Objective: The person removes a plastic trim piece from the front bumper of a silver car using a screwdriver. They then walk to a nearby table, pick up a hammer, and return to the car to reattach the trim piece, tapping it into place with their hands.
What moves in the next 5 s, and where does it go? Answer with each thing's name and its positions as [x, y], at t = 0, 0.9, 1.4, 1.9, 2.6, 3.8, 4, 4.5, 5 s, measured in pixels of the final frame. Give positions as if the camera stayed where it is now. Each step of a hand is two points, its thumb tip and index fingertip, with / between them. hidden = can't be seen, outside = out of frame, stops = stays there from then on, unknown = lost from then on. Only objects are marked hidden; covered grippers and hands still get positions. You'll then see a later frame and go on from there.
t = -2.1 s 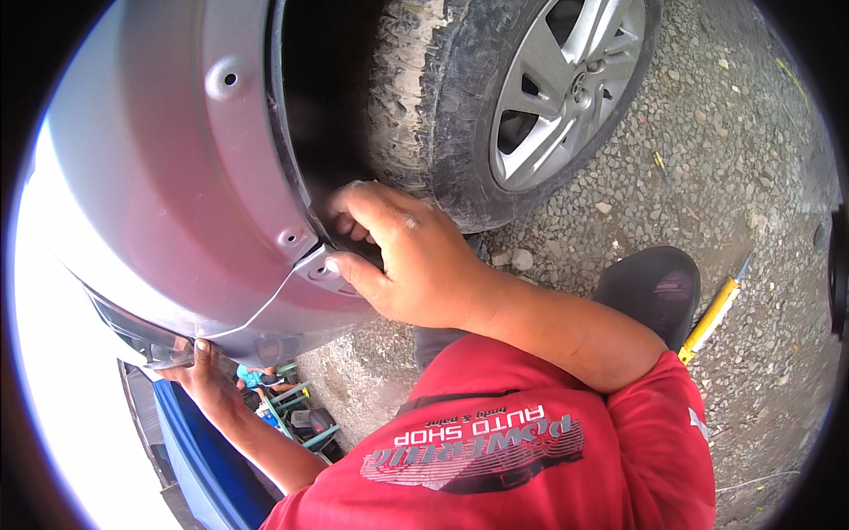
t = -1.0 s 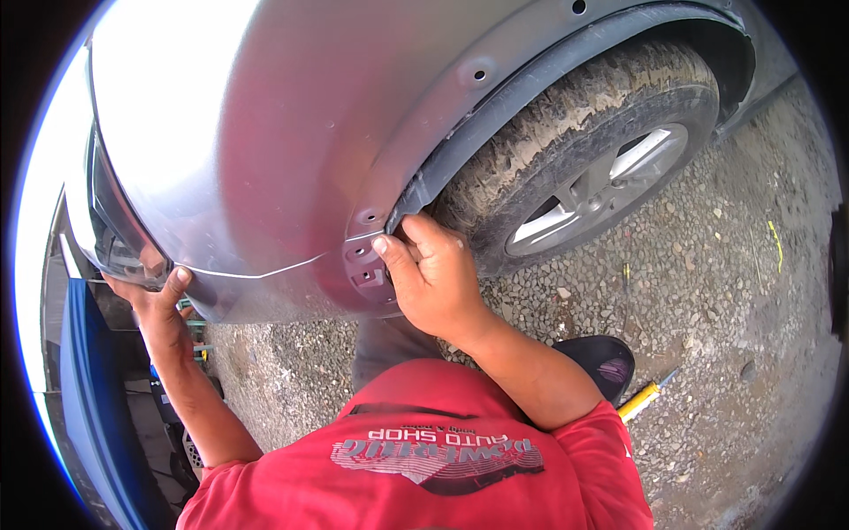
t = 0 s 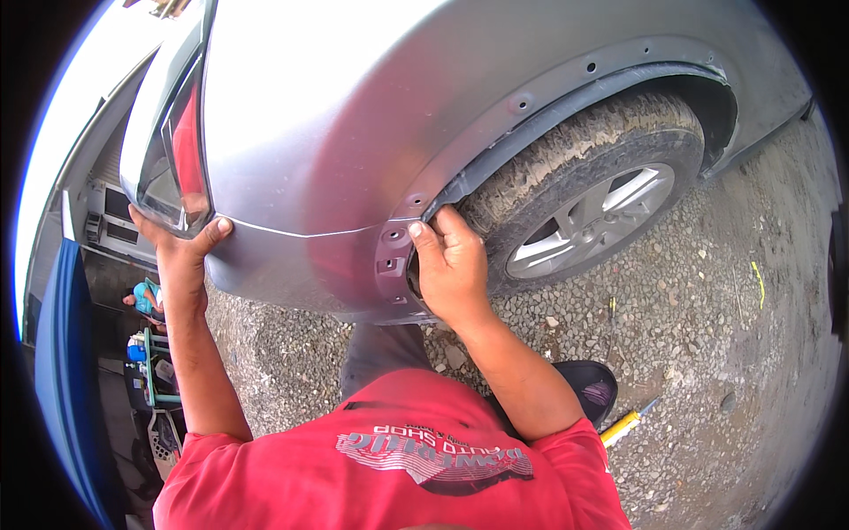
silver front bumper: [318, 274] [316, 276] [311, 277] [308, 272] [303, 278] [270, 312] [275, 315] [271, 310] [271, 299]
left hand: [229, 221]/[142, 205] [234, 224]/[144, 204] [239, 216]/[149, 201] [249, 206]/[153, 196] [247, 207]/[155, 188] [224, 212]/[197, 133] [231, 204]/[230, 138] [216, 252]/[207, 214] [251, 270]/[225, 236]
right hand: [416, 224]/[412, 220] [418, 230]/[418, 230] [414, 279]/[433, 223] [416, 247]/[433, 213] [398, 267]/[424, 250] [352, 345]/[391, 321] [346, 355]/[386, 331] [351, 313]/[399, 306] [313, 214]/[189, 146]

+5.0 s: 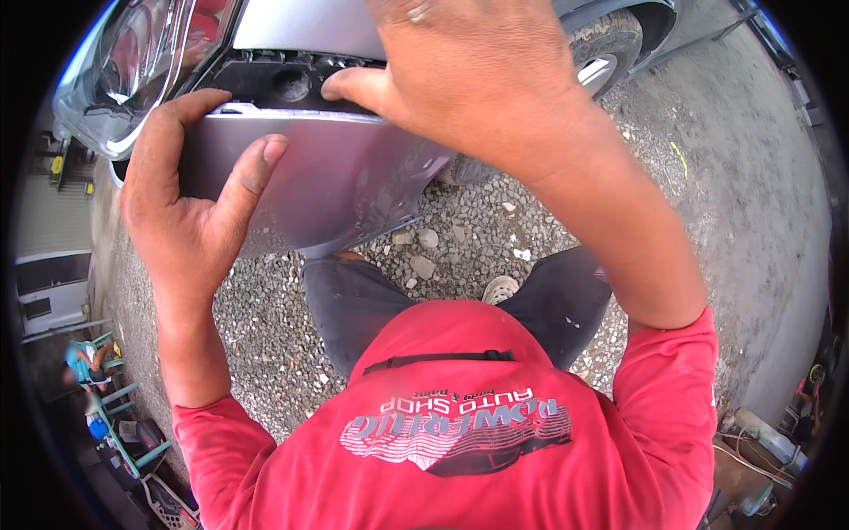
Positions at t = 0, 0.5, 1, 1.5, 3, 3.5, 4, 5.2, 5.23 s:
metal socket wrench: hidden hidden hidden hidden hidden hidden [544, 289] [529, 236] [529, 232]
right hand: [385, 48]/outside [361, 36]/outside [387, 45]/outside [464, 58]/outside [627, 195]/[620, 188] [554, 302]/[558, 303] [548, 273]/[548, 263] [524, 239]/[524, 236] [523, 236]/[523, 233]

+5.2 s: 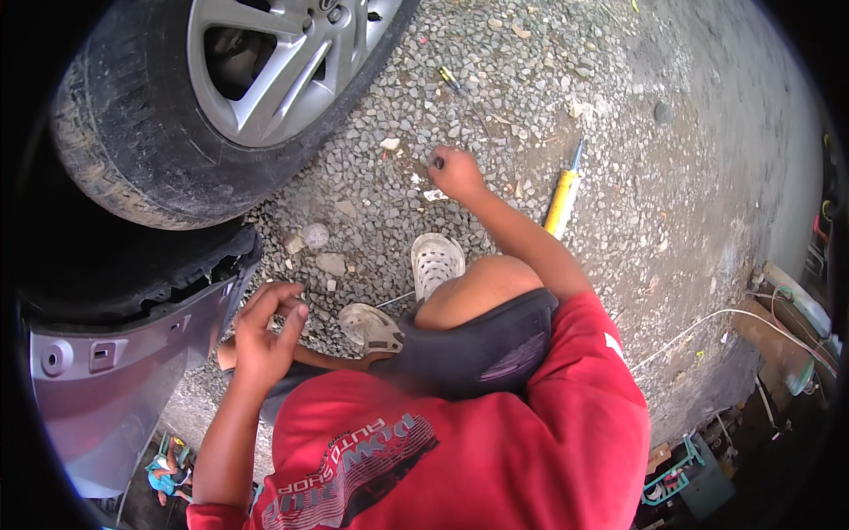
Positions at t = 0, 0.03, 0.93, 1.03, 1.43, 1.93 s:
metal socket wrench: [439, 164] [435, 161] [486, 199] [511, 192] [590, 270] [427, 320]
small metal bolt: hidden hidden [326, 280] [322, 279] [290, 295] [239, 322]
left hand: [300, 308]/[300, 290] [303, 296]/[304, 281] [327, 275]/[338, 264] [324, 276]/[335, 264] [254, 288]/[280, 280] [222, 314]/[250, 297]
right hand: [434, 171]/[433, 165] [428, 170]/[427, 165] [492, 217]/[496, 208] [505, 198]/[505, 192] [587, 261]/[587, 232] [444, 322]/[437, 310]

